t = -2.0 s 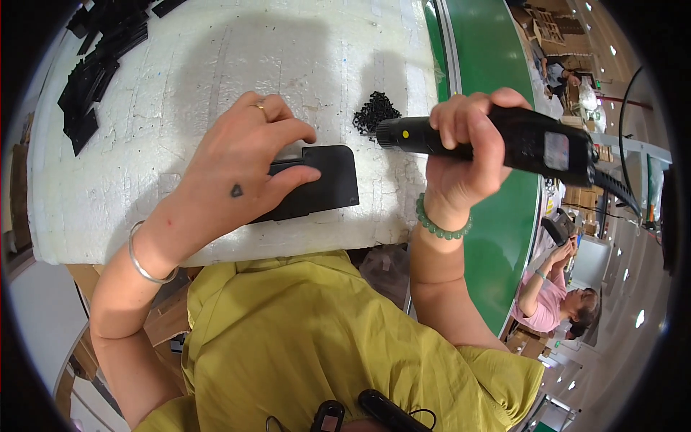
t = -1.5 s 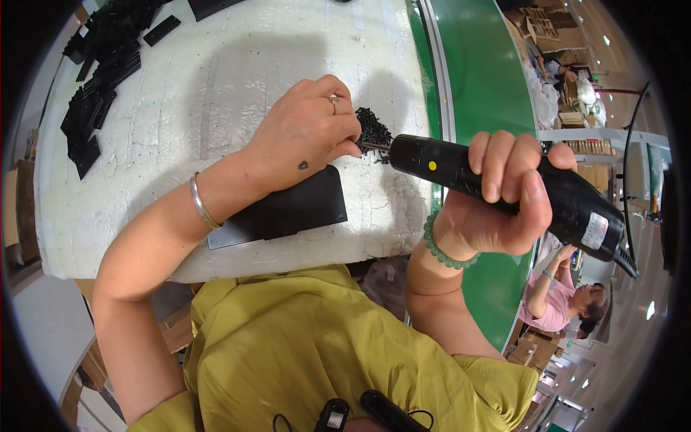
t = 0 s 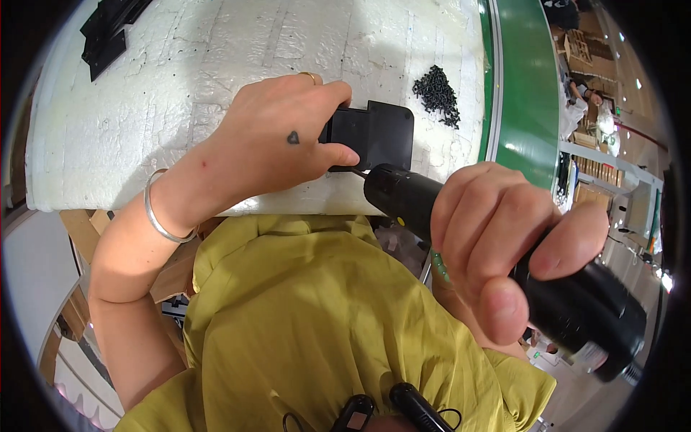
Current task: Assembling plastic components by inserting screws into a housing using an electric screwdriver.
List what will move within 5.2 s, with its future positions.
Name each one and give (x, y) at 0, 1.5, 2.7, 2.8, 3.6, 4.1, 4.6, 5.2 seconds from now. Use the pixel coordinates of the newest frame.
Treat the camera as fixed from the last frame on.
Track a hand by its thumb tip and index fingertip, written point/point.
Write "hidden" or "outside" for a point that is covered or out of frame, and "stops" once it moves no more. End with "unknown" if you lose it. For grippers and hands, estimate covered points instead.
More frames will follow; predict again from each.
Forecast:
black electric screwdriver: (507, 259) (562, 160) (559, 179) (560, 186) (565, 219) (556, 188) (577, 217) (561, 183)
black plastic housing: (354, 138) (421, 149) (56, 145) stops
black plastic housing: hidden hidden hidden hidden hidden outside outside (308, 115)
left hand: (339, 150)/(337, 104) outside/(400, 21) (363, 146)/(388, 117) (379, 149)/(399, 128) (360, 154)/(362, 149) (138, 29)/(138, 13) outside (248, 120)/(274, 34)
right hand: (480, 301)/(556, 251) (501, 154)/(518, 86) (591, 182)/(618, 146) (598, 193)/(626, 157) (585, 265)/(634, 218) (591, 206)/(619, 169) (589, 219)/(614, 190) (586, 192)/(604, 166)

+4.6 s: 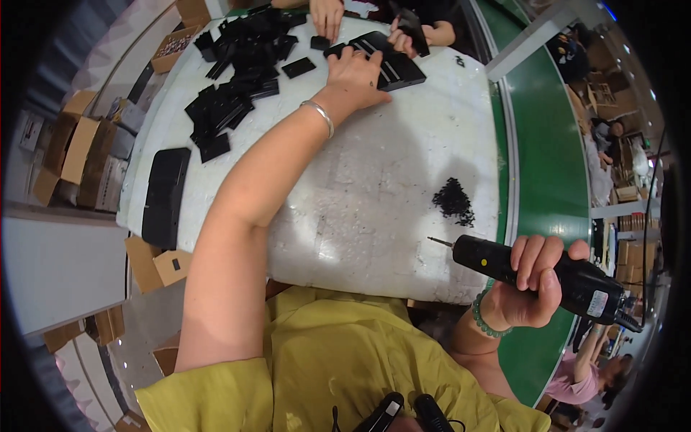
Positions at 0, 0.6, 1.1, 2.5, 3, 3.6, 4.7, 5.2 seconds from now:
black electric screwdriver: (540, 275) (535, 253) (535, 270) (522, 263) (508, 259) (434, 234) (531, 191) (521, 191)
black plastic housing: (383, 68) (351, 225) (351, 225) (357, 228) (354, 227) (371, 241) (386, 250) (386, 254)
small black plastic cover plate: (214, 147) (214, 147) (234, 140) (344, 230) (345, 230) (367, 238) (380, 251) (390, 255)
left hand: (382, 96)/(374, 56) (314, 223)/(331, 169) (232, 139)/(213, 127) (336, 219)/(347, 212) (336, 219)/(341, 186) (369, 235)/(370, 216) (376, 252)/(381, 227) (401, 222)/(407, 207)
right hand: (549, 275)/(577, 242) (557, 253)/(575, 224) (556, 269)/(576, 237) (559, 274)/(580, 236) (547, 270)/(572, 236) (438, 233)/(458, 170) (548, 174)/(559, 146) (511, 171)/(524, 156)

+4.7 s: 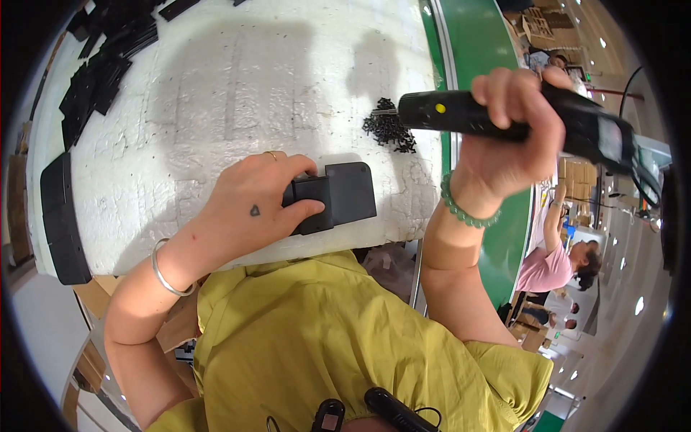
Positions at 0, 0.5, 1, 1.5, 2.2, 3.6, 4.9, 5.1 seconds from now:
black electric screwdriver: (513, 119) (485, 116) (524, 148) (531, 182) (503, 260) (429, 298) (522, 182) (377, 182)
black plastic housing: (318, 200) (319, 204) (319, 204) (319, 204) (319, 204) (329, 197) (455, 160) (266, 155)
small black plastic cover plate: (311, 203) (324, 205) (324, 205) (324, 205) (324, 205) (327, 200) (457, 161) (258, 182)
left hand: (307, 205)/(306, 173) (331, 163)/(335, 143) (367, 130)/(374, 121) (374, 142)/(377, 133) (344, 185)/(353, 173) (324, 203)/(315, 175) (108, 209)/(150, 170) (218, 273)/(205, 240)
right hand: (537, 102)/(550, 71) (473, 92)/(488, 75) (538, 139)/(555, 107) (559, 195)/(589, 158) (504, 309)/(563, 283) (392, 338)/(449, 300) (466, 221)/(469, 151) (359, 205)/(362, 106)

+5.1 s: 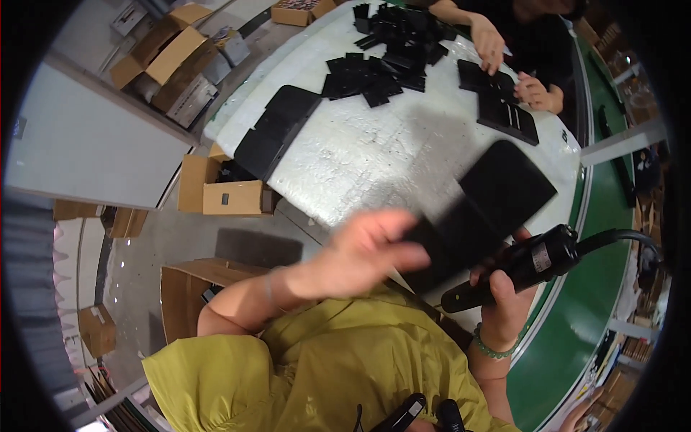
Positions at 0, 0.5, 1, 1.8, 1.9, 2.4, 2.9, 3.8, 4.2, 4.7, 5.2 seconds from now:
black electric screwdriver: (513, 272) (518, 279) (534, 273) (566, 328) (573, 320) (585, 300) (582, 294) (584, 285) (584, 312) (576, 329) (576, 320)
black plastic housing: (475, 219) (267, 132) hidden hidden hidden hidden hidden hidden hidden hidden hidden
black plastic housing: (505, 114) (505, 114) (505, 114) (514, 125) (511, 118) (509, 126) (499, 145) (454, 267) stops
small black plastic cover plate: (466, 229) (263, 137) hidden hidden hidden hidden hidden hidden hidden hidden hidden
left hand: (408, 257)/(420, 234) (238, 153)/(244, 151) (166, 308)/(163, 309) (498, 142)/(508, 103) (497, 138)/(507, 100) (495, 142)/(505, 105) (479, 156)/(499, 120) (483, 241)/(502, 227) (495, 260)/(504, 253) (501, 271)/(508, 264) (374, 79)/(371, 65)
right hand: (504, 275)/(525, 228) (517, 270)/(527, 229) (546, 256)/(551, 223) (567, 320)/(576, 300) (571, 314)/(580, 291) (581, 293)/(597, 265) (582, 286)/(596, 259) (596, 283)/(617, 258) (594, 346)/(629, 317) (587, 368)/(620, 349) (588, 332)/(613, 312)

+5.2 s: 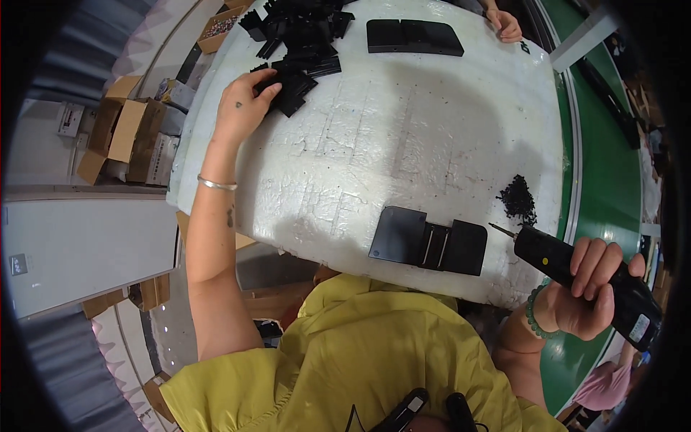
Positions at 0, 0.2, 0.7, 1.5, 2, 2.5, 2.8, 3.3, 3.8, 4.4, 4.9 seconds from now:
black electric screwdriver: (588, 281) (584, 286) (567, 282) (543, 282) (499, 264) (491, 265) (530, 257) (586, 204) (598, 262) (579, 303) (521, 314)
black plastic housing: (429, 241) (429, 241) (429, 241) (440, 246) (440, 248) (439, 248) (441, 246) (455, 237) stops
small black plastic cover plate: (268, 84) (283, 95) (434, 241) (432, 244) (434, 247) (433, 249) (433, 247) (445, 237) stops
left hand: (283, 85)/(276, 72) (289, 97)/(285, 83) (429, 230)/(440, 223) (424, 236)/(432, 214) (439, 242)/(438, 223) (439, 243)/(437, 226) (436, 241)/(438, 223) (451, 227)/(457, 204) (491, 201)/(493, 195) (484, 208)/(492, 216) (441, 227)/(449, 194)
right hand: (605, 294)/(634, 261) (603, 299)/(632, 263) (607, 314)/(619, 295) (563, 318)/(606, 258) (501, 292)/(537, 240) (476, 279)/(514, 255) (536, 272)/(568, 240) (583, 182)/(597, 162) (623, 278)/(649, 245) (607, 361)/(641, 334) (517, 343)/(569, 310)

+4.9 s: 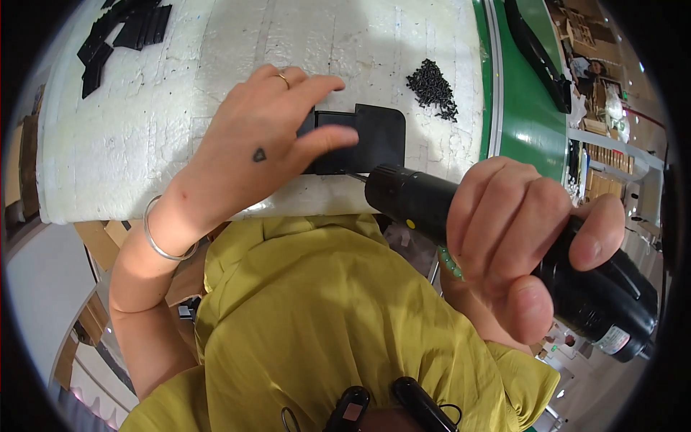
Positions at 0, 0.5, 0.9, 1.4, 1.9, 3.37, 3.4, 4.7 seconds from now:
black electric screwdriver: (513, 248) (466, 261) (458, 251) (509, 101) (539, 147) (560, 150) (560, 145) (575, 160)
black plastic housing: (345, 140) (335, 144) (333, 141) (335, 21) (427, 107) (58, 117) stops
black plastic housing: outside outside outside outside outside (345, 10) (346, 47) (336, 153)
small black plastic cover plate: (336, 143) (331, 147) (333, 143) (333, 71) (400, 151) hidden hidden hidden
left hand: (331, 133)/(334, 86) (334, 152)/(327, 115) (336, 148)/(331, 111) (336, 89)/(325, 48) (96, 118)/(171, 75) (286, 53)/outside (287, 85)/(324, 12) (407, 94)/(420, 84)
right hand: (517, 300)/(597, 238) (428, 298)/(520, 252) (405, 295)/(499, 250) (481, 116)/(520, 47) (426, 184)/(482, 76) (568, 141)/(586, 116) (567, 133)/(585, 109) (598, 163)/(622, 131)

